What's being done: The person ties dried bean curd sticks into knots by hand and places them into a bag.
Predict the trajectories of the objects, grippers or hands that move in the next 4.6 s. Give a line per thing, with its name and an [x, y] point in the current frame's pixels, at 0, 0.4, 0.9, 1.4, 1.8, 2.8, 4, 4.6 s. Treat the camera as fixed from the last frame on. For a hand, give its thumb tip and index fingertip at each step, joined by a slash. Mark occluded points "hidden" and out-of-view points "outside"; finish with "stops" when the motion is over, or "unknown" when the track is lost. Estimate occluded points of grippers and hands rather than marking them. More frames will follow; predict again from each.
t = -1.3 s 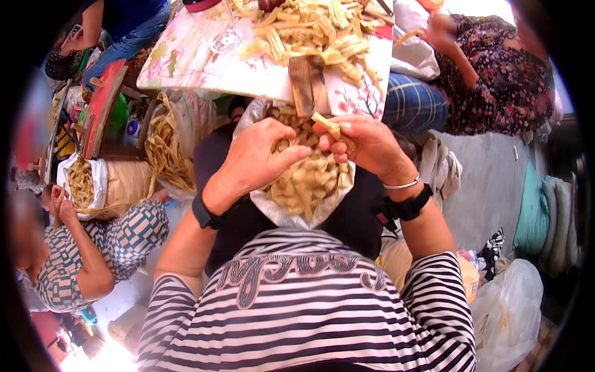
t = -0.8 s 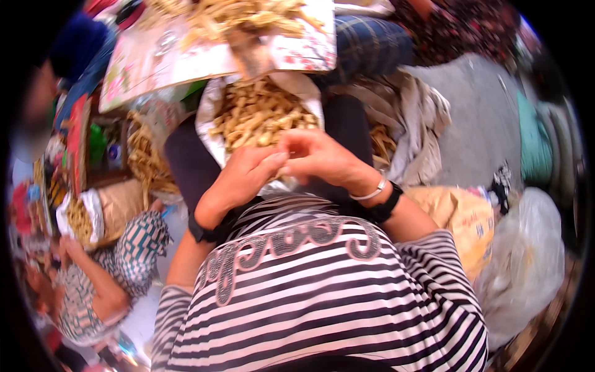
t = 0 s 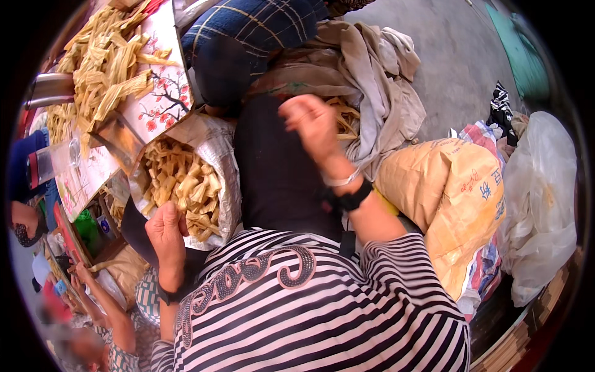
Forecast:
long dried bean curd strip: hidden [338, 121] [326, 160] [254, 266] [162, 162] [117, 236] [122, 254] [155, 236]
left hand: [170, 203]/[185, 204] [194, 204]/[191, 198] [186, 201]/[221, 203] [76, 259]/[76, 254] [73, 242]/[79, 244] [144, 221]/[166, 214] [110, 259]/[104, 245] [148, 244]/[142, 237]
right hand: [288, 110]/[284, 109] [331, 134]/[338, 135] [281, 176]/[264, 158] [212, 352]/[183, 341] [407, 57]/[379, 49] [120, 262]/[117, 255] [130, 251]/[125, 246] [152, 216]/[164, 230]

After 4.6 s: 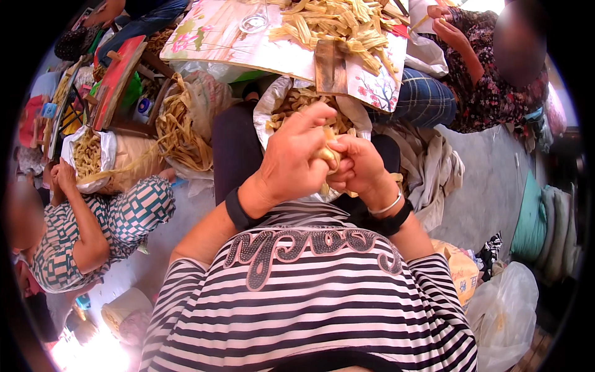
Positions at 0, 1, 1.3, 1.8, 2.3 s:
long dried bean curd strip: [328, 151] [336, 149] [336, 156] [334, 169] [334, 70]
left hand: [320, 149]/[325, 141] [336, 149]/[321, 157] [311, 146]/[300, 166] [326, 176]/[320, 166] [322, 75]/[320, 71]
right hand: [336, 137]/[338, 154] [350, 137]/[334, 144] [359, 161]/[356, 162] [336, 167]/[339, 168] [353, 71]/[352, 74]

